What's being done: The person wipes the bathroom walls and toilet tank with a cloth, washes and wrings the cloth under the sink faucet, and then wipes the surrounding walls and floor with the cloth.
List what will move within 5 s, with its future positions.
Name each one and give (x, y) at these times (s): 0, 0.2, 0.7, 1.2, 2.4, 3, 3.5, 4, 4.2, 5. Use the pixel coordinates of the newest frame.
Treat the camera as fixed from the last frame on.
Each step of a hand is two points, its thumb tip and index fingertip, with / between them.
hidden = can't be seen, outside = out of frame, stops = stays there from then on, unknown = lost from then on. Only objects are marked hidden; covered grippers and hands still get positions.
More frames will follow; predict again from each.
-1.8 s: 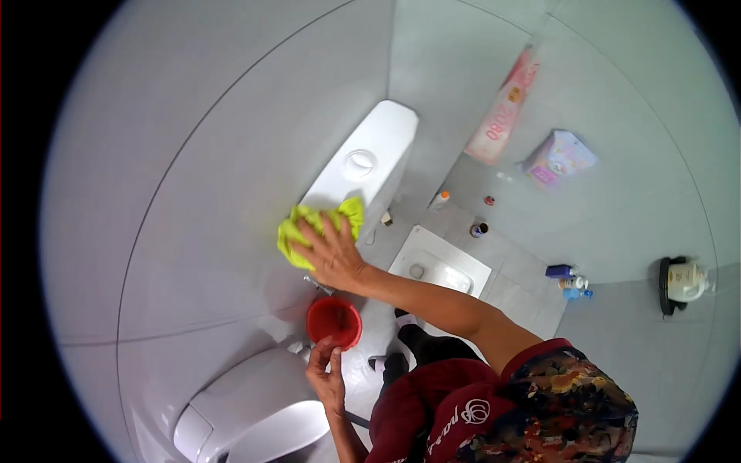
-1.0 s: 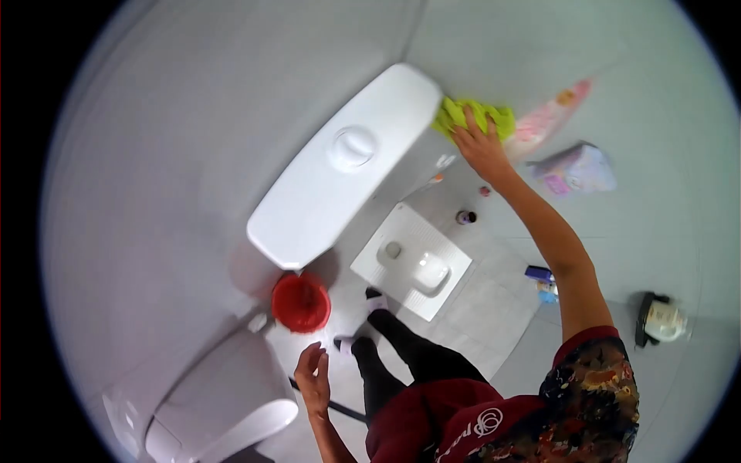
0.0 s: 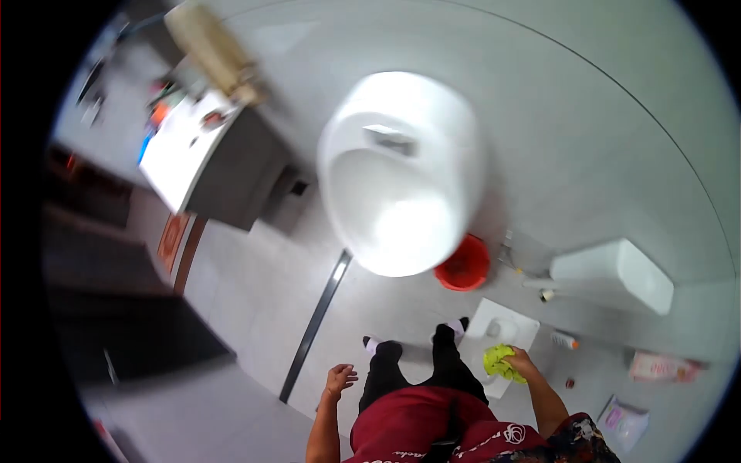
yellow-green cleaning cloth: (501, 362) (462, 342) (335, 295) (182, 229) (151, 139) (163, 133) (172, 140) (168, 129) (173, 133) (177, 140)
left hand: (351, 367)/(352, 367) (310, 389)/(313, 389) (282, 392)/(289, 392) (220, 344)/(226, 344) (142, 144)/(155, 142) (162, 126)/(169, 128) (175, 129)/(182, 127) (170, 110)/(174, 114) (174, 114)/(182, 118) (181, 131)/(187, 132)
right hand: (503, 358)/(503, 350) (459, 337)/(460, 328) (336, 288)/(340, 281) (184, 208)/(184, 218) (155, 132)/(155, 130) (190, 97)/(194, 94) (180, 122)/(192, 115) (170, 137)/(180, 132) (174, 123)/(181, 119) (179, 124)/(183, 125)

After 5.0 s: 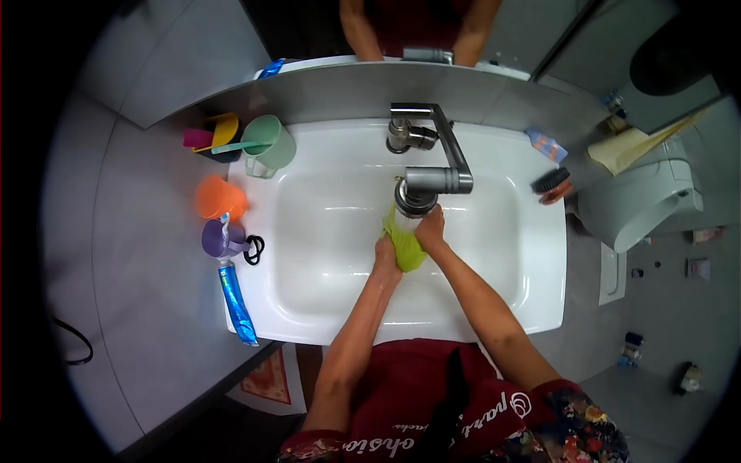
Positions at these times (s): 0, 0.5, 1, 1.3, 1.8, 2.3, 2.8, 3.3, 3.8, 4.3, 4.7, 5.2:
yellow-green cleaning cloth: (405, 244) (390, 237) (400, 247) (343, 238) (325, 252) (440, 235) (396, 236) (407, 242) (418, 254) (403, 272) (381, 281) (386, 259)
left hand: (390, 222)/(404, 219) (353, 220)/(378, 213) (383, 225)/(395, 220) (315, 227)/(329, 220) (296, 241)/(313, 232) (425, 220)/(414, 201) (371, 217)/(379, 238) (395, 213)/(419, 206) (415, 238)/(430, 235) (397, 261)/(421, 258) (366, 262)/(382, 247) (404, 249)/(395, 233)
right hand: (402, 209)/(408, 208) (364, 280)/(372, 267) (391, 218)/(405, 204) (410, 203)/(400, 217) (408, 232)/(402, 235) (445, 237)/(437, 230) (397, 226)/(399, 200) (418, 273)/(414, 262) (442, 143)/(437, 133) (435, 213)/(388, 204) (407, 234)/(380, 234) (363, 234)/(364, 219)

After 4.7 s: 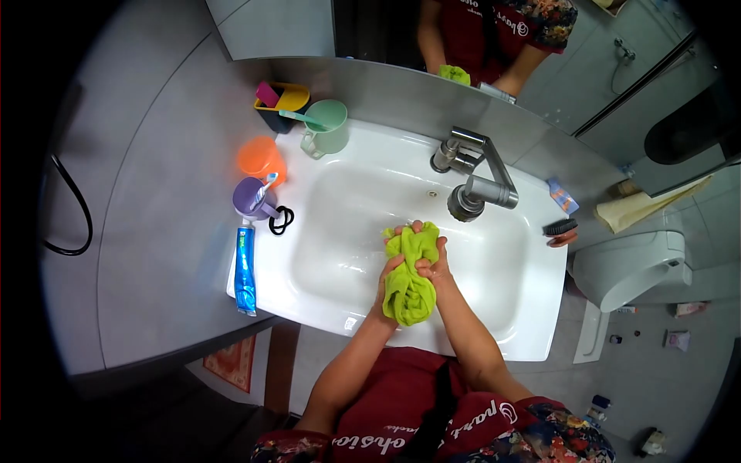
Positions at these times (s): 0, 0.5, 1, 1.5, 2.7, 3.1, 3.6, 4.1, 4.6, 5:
yellow-green cleaning cloth: (410, 274) (411, 261) (443, 267) (429, 280) (419, 272) (411, 261) (395, 266) (401, 272) (351, 377) (317, 381)
left hand: (402, 253)/(419, 244) (428, 255)/(422, 240) (443, 288)/(422, 231) (417, 235)/(444, 243) (468, 325)/(452, 315) (442, 296)/(437, 293) (429, 297)/(429, 293) (367, 268)/(372, 254) (352, 382)/(338, 339) (360, 432)/(373, 415)
right hand: (443, 238)/(418, 233) (398, 231)/(401, 219) (434, 270)/(441, 255) (440, 326)/(434, 326) (387, 262)/(409, 264) (384, 255)/(395, 259) (373, 254)/(379, 259) (443, 256)/(428, 247) (387, 401)/(378, 388) (353, 360)/(335, 354)

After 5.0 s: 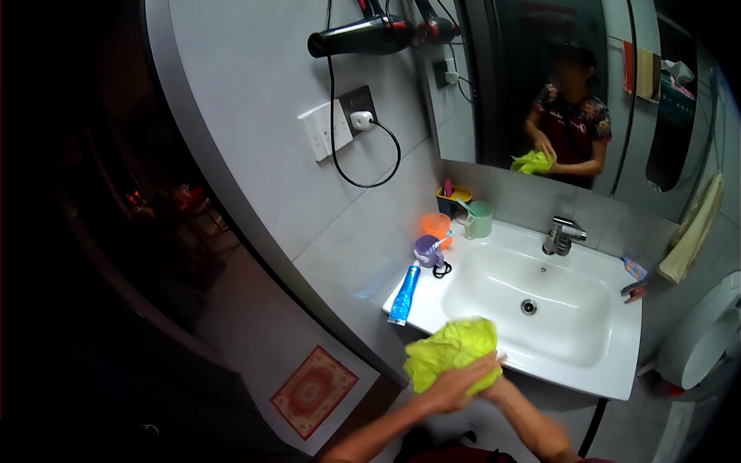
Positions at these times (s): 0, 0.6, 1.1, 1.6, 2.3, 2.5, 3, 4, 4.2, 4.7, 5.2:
yellow-green cleaning cloth: (452, 352) (405, 376) (359, 315) (354, 288) (334, 270) (365, 220) (327, 272) (359, 333) (367, 345) (362, 359) (365, 356)
left hand: (475, 390)/(498, 355) (427, 369)/(421, 377) (286, 304)/(269, 286) (264, 276)/(240, 258) (266, 271)/(241, 260) (267, 271)/(241, 259) (269, 272)/(238, 265) (266, 268)/(242, 256) (263, 267)/(240, 254) (274, 250)/(244, 240) (281, 249)/(253, 238)
right hand: (478, 355)/(464, 352) (428, 363)/(415, 357) (369, 297)/(365, 291) (324, 299)/(327, 279) (310, 277)/(320, 250) (346, 223)/(353, 204) (306, 283)/(310, 256) (347, 329)/(350, 323) (366, 331)/(368, 330) (363, 343)/(362, 349) (364, 343)/(368, 343)

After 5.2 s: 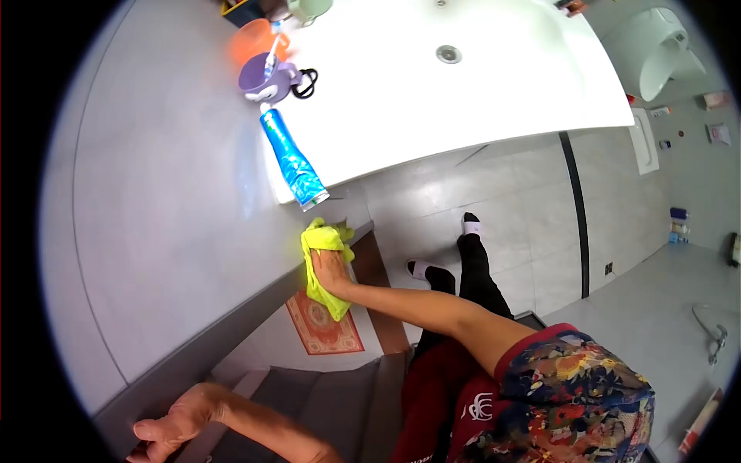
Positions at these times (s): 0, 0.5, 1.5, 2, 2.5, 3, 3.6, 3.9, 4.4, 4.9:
yellow-green cleaning cloth: (325, 264) (402, 284) (449, 221) (560, 272) (563, 369) outside (634, 386) (596, 351) (602, 357) (673, 380)
left hand: (130, 417)/(124, 444) (124, 311)/(108, 349) (444, 179)/(477, 208) (552, 291)/(586, 289) (569, 298)/(583, 295) (590, 282)/(592, 276) (621, 239)/(619, 237) (597, 213)/(591, 209) (588, 224)/(582, 222) (605, 215)/(599, 213)
right hand: (309, 253)/(312, 246) (392, 256)/(385, 266) (491, 225)/(501, 220) (558, 268)/(569, 246) (576, 380)/(585, 364) outside (633, 373)/(647, 383) (597, 344)/(609, 339) (600, 352)/(606, 346) (675, 388)/(688, 379)

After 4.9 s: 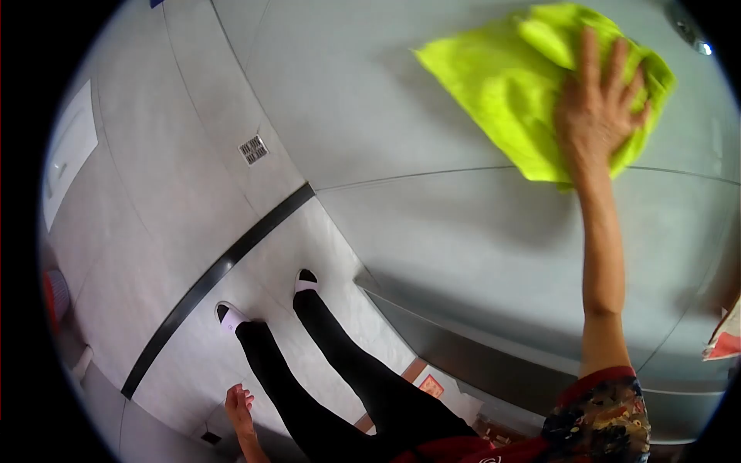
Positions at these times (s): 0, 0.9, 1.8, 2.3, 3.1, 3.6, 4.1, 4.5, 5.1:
yellow-green cleaning cloth: (550, 93) (399, 251) (492, 77) (451, 18) (394, 30) outside outside (331, 59) (316, 136)
left hand: (239, 389)/(241, 386) (259, 383)/(261, 383) (201, 396)/(204, 394) (169, 354)/(173, 354) (117, 279)/(121, 282) (69, 256)/(78, 258) (95, 258)/(99, 266) (91, 251)/(97, 255) (143, 156)/(146, 157)
right hand: (574, 81)/(579, 34) (392, 260)/(380, 247) (495, 84)/(473, 61) (445, 20)/outside (383, 39)/(372, 25) outside outside (314, 69)/(311, 52) (306, 145)/(294, 134)

